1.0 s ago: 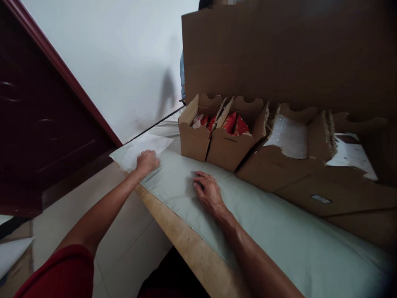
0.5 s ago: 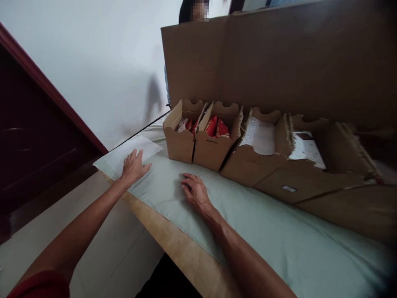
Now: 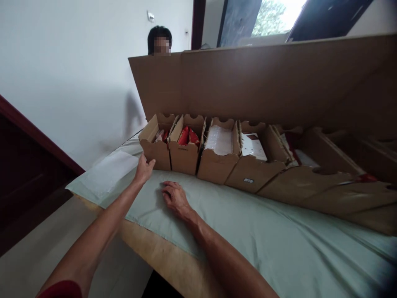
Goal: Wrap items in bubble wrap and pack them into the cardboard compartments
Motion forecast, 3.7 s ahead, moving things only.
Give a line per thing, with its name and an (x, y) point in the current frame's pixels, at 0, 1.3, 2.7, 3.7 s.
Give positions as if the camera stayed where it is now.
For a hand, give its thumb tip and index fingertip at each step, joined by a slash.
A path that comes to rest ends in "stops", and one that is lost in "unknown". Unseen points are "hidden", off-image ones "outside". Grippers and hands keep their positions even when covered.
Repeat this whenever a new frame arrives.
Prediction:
left hand: (154, 159)/(152, 151) (164, 167)/(159, 149) (195, 218)/(193, 200) (194, 221)/(192, 204)
right hand: (165, 194)/(160, 193) (162, 197)/(160, 197) (323, 267)/(327, 258) (328, 272)/(330, 262)

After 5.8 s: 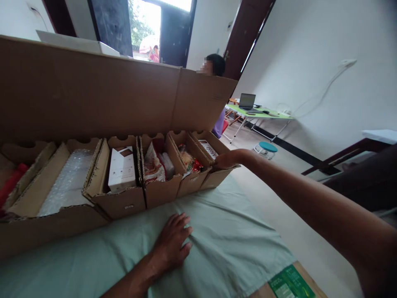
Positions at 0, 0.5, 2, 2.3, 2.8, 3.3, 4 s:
bubble wrap sheet: hidden hidden (150, 286) outside (107, 284) stops
left hand: (187, 246)/(193, 233) (189, 244)/(193, 232) (155, 278)/(160, 265) (135, 297)/(151, 281) (120, 283)/(133, 253) outside/(154, 264) outside/(111, 277)
right hand: (210, 161)/(213, 158) (204, 152)/(212, 159) (198, 261)/(192, 243) (166, 293)/(162, 276) (180, 147)/(186, 154) unknown

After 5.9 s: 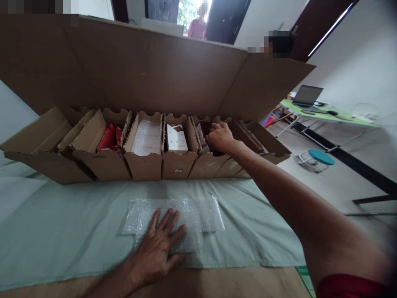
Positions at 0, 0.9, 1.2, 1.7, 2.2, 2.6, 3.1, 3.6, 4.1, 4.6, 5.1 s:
bubble wrap sheet: hidden (167, 239) (166, 250) (167, 248) (183, 239) (173, 224) stops
bubble wrap sheet: hidden hidden hidden hidden hidden hidden hidden hidden (172, 193) (168, 259) (174, 266)
right hand: (215, 137)/(213, 139) (194, 236)/(192, 234) (185, 254)/(182, 231) (197, 261)/(197, 237) (225, 241)/(212, 239) (220, 214)/(223, 211) (182, 145)/(179, 149) unknown

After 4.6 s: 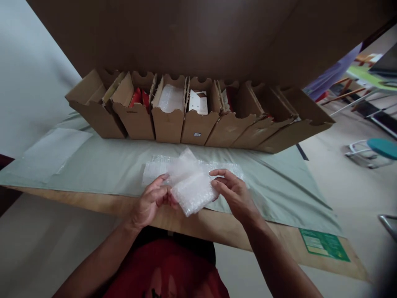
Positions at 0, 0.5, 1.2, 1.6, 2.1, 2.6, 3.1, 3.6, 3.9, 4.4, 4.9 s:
bubble wrap sheet: (189, 184) (192, 193) (193, 182) (188, 178) (180, 171) (180, 171) (180, 171) (180, 171) hidden hidden hidden
bubble wrap sheet: (171, 98) (171, 98) (171, 98) (171, 98) (171, 98) (167, 94) (180, 65) (194, 192) (188, 176) (185, 176) (185, 176)
left hand: (167, 184)/(174, 176) (172, 191)/(172, 194) (151, 178)/(149, 184) (151, 176)/(148, 175) (188, 191)/(189, 175) (188, 194)/(190, 175) (188, 188)/(185, 168) (184, 187)/(192, 174) (170, 171)/(173, 162) (190, 196)/(190, 175) (188, 192)/(189, 174)
right hand: (213, 179)/(212, 177) (215, 187)/(210, 183) (231, 190)/(233, 192) (224, 180)/(228, 173) (204, 180)/(199, 171) (171, 109)/(168, 105) (184, 58)/(191, 62) (217, 176)/(214, 149) (207, 168)/(207, 163) (154, 84)/(151, 87) (141, 103)/(141, 105)

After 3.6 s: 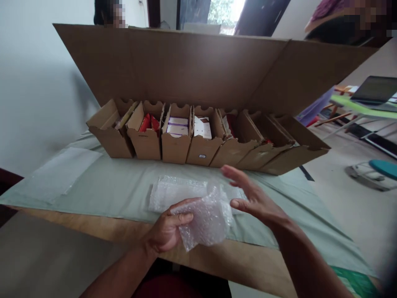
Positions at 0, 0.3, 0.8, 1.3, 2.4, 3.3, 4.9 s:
bubble wrap sheet: (203, 219) (195, 200) (191, 200) (191, 200) (191, 200) (191, 200) hidden
bubble wrap sheet: hidden hidden hidden hidden (215, 233) (261, 274) (204, 196)
left hand: (194, 214)/(200, 199) (176, 194)/(178, 185) (196, 222)/(196, 199) (194, 218)/(194, 197) (209, 226)/(185, 178) (174, 232)/(175, 236) (190, 206)/(193, 187)
right hand: (226, 203)/(220, 175) (213, 192)/(212, 186) (166, 117)/(163, 119) (151, 128)/(151, 131) (238, 216)/(245, 225) (313, 249)/(306, 244) (110, 93)/(113, 94)

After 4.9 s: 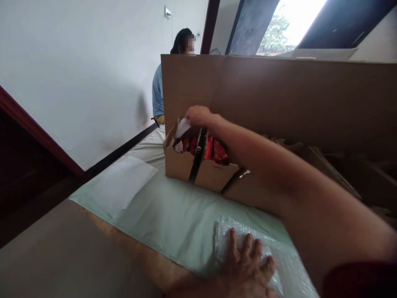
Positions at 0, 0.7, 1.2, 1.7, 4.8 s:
bubble wrap sheet: (182, 132) outside outside outside (152, 200)
left hand: (281, 297)/(277, 257) outside/(264, 257) outside/(285, 268) (263, 273)/(250, 238) (143, 166)/(134, 148)
right hand: (187, 117)/(189, 118) outside outside outside unknown

